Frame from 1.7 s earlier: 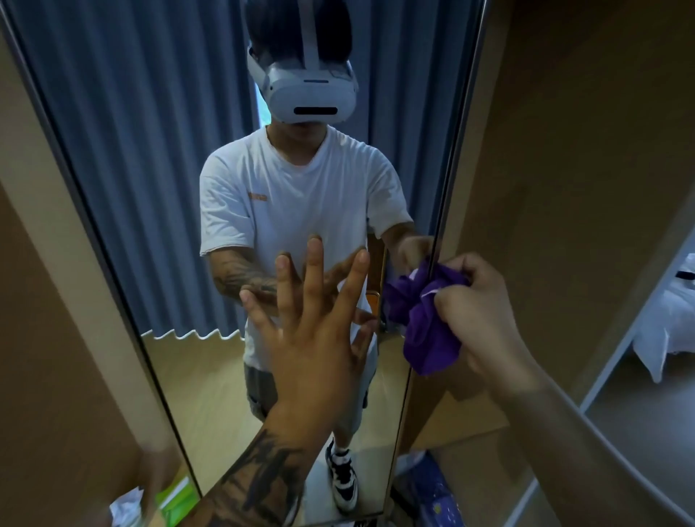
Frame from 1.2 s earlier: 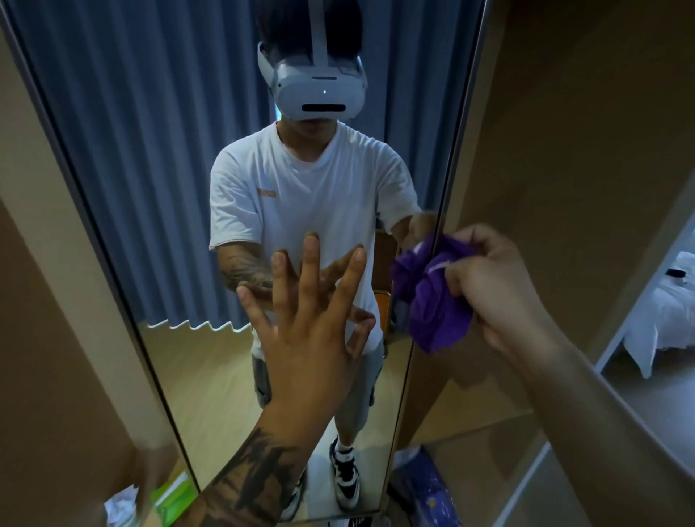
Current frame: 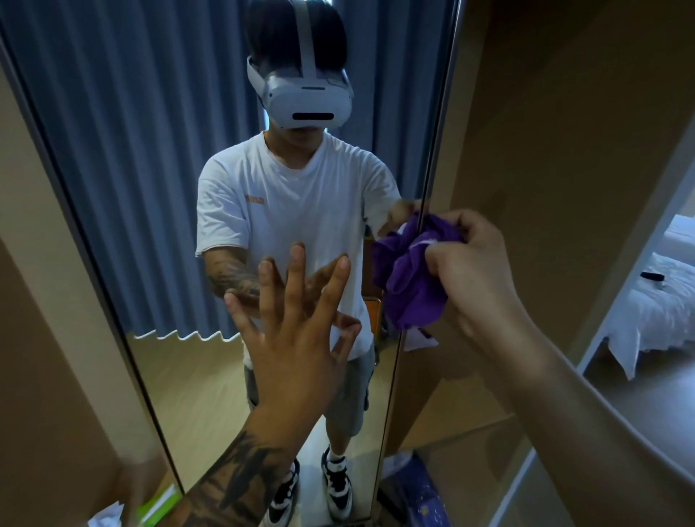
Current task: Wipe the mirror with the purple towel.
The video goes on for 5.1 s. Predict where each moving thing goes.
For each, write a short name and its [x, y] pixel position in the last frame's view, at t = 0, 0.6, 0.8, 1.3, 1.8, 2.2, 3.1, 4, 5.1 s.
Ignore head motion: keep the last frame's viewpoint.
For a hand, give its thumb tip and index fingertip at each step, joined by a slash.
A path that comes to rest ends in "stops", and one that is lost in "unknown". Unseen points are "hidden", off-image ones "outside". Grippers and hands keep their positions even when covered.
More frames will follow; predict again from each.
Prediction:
purple towel: [416, 272] [417, 310] [426, 235] [429, 189] [429, 229] [431, 189] [452, 119] [454, 49] [439, 34]
left hand: [355, 321]/[331, 261] [348, 256]/[328, 190] [353, 215]/[335, 144] [354, 210]/[338, 139] [358, 214]/[339, 142] [355, 214]/[339, 145] [357, 113]/[343, 34] [351, 118]/[337, 33] [346, 136]/[337, 52]
right hand: [426, 258]/[425, 225] [417, 295]/[416, 262] [440, 220]/[436, 188] [430, 175]/[448, 128] [425, 208]/[435, 169] [435, 166]/[443, 127] [461, 78]/[458, 46] [447, 21]/outside outside

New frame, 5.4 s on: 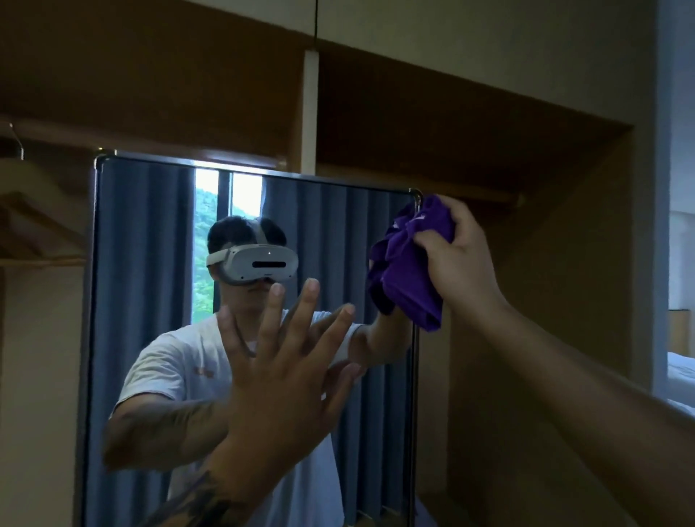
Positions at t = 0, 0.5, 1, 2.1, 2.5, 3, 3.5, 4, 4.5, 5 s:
purple towel: [413, 262] [410, 243] [408, 228] [387, 221] [401, 231] [406, 251] [404, 277] [406, 247] [394, 215] [353, 204]
right hand: [418, 229]/[432, 191] [415, 213]/[423, 178] [405, 191]/[402, 161] [378, 200]/[366, 168] [399, 203]/[394, 170] [410, 209]/[420, 184] [412, 234]/[420, 212] [409, 214]/[418, 175] [389, 219]/[376, 172] [344, 218]/[324, 159]

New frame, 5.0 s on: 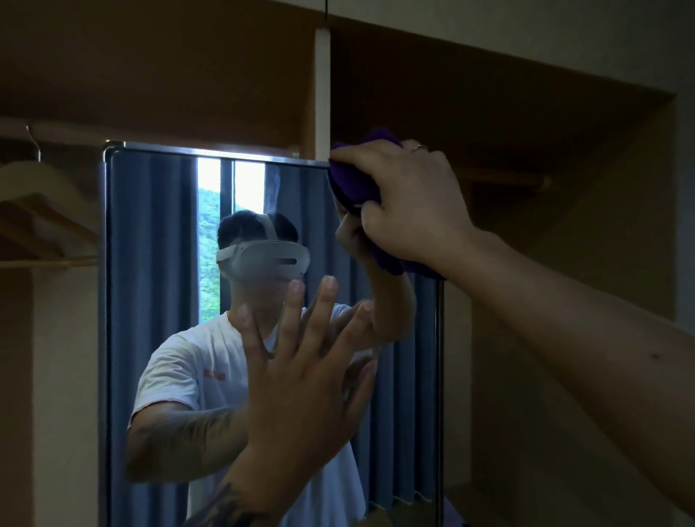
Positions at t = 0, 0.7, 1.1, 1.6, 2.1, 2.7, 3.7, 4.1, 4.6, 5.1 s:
purple towel: [371, 190] [390, 197] [344, 197] [340, 197] [391, 200] [351, 198] [310, 191] [176, 198] [379, 220] [205, 191]
left hand: [364, 362]/[354, 303] [365, 362]/[356, 303] [364, 362]/[356, 304] [365, 365]/[355, 308] [366, 363]/[357, 305] [197, 325]/[150, 261] [108, 336]/[99, 288] [104, 339]/[99, 299] [113, 348]/[103, 303] [105, 346]/[93, 304]
right hand: [362, 206]/[339, 143] [376, 198]/[370, 149] [324, 194]/[318, 142] [309, 189]/[316, 141] [373, 198]/[378, 146] [331, 218]/[330, 155] [270, 220]/[294, 181] [169, 259]/[163, 207] [342, 228]/[364, 192] [208, 255]/[193, 208]

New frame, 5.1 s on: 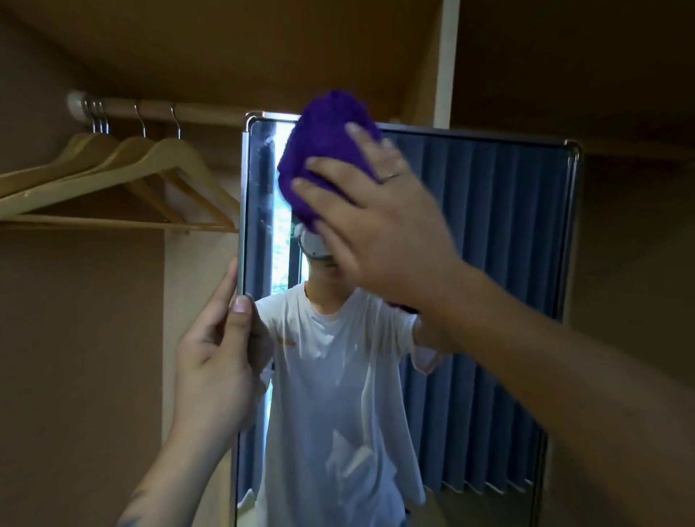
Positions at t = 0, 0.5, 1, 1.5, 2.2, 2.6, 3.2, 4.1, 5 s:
purple towel: [329, 161] [459, 159] [342, 132] [342, 220] [469, 213] [464, 218] [423, 188] [282, 234] [358, 191]
right hand: [327, 222]/[316, 177] [418, 186]/[432, 142] [342, 194]/[322, 155] [367, 273]/[334, 249] [476, 267]/[451, 231] [472, 270]/[449, 236] [410, 253]/[398, 211] [305, 283]/[270, 255] [365, 253]/[342, 217]

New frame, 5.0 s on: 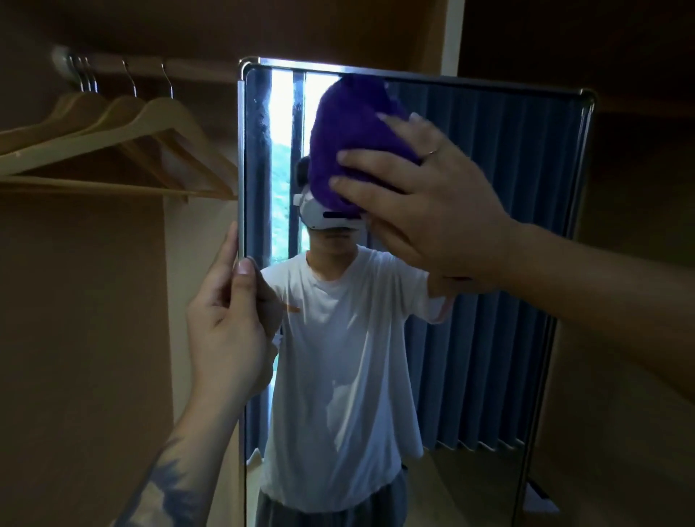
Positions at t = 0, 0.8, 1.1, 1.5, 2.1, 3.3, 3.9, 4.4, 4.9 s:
purple towel: [361, 146] [405, 179] [429, 169] [435, 176] [441, 243] [475, 247] [423, 320] [396, 265] [339, 294]
left hand: [251, 263]/[239, 226] [256, 264]/[236, 228] [252, 262]/[237, 224] [251, 261]/[237, 224] [252, 263]/[235, 225] [253, 274]/[236, 233] [251, 281]/[233, 240] [255, 292]/[236, 249] [251, 303]/[238, 261]
right hand: [367, 211]/[344, 173] [409, 236]/[389, 206] [435, 229]/[414, 195] [440, 233]/[421, 199] [451, 299]/[426, 268] [482, 294]/[457, 266] [436, 351]/[406, 339] [403, 307]/[379, 286] [351, 342]/[324, 309]

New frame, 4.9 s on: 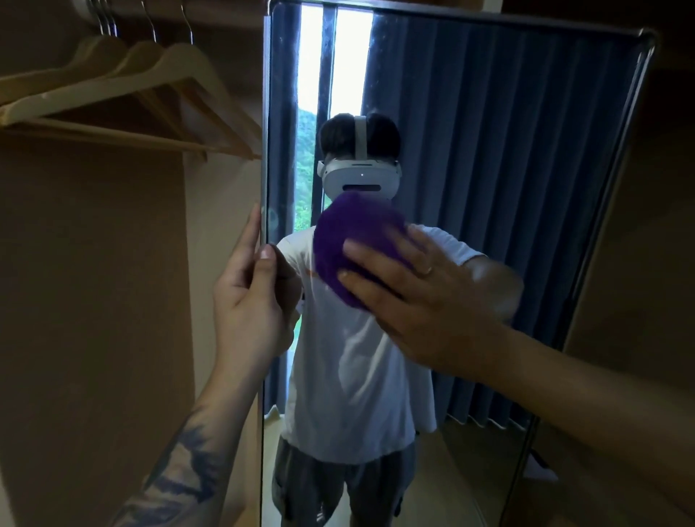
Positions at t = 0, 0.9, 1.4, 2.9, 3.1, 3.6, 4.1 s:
purple towel: [362, 250] [294, 247] [310, 172] [406, 316] [471, 272] [447, 360] [500, 286]
left hand: [274, 254]/[262, 212] [243, 264]/[273, 250] [245, 259]/[271, 239] [250, 292]/[265, 266] [250, 292]/[258, 265] [266, 299]/[254, 262] [267, 302]/[253, 268]
right hand: [371, 298]/[346, 264] [315, 280]/[293, 264] [322, 225]/[301, 197] [420, 337]/[400, 326] [460, 316]/[450, 290] [454, 384]/[432, 364] [502, 330]/[482, 301]

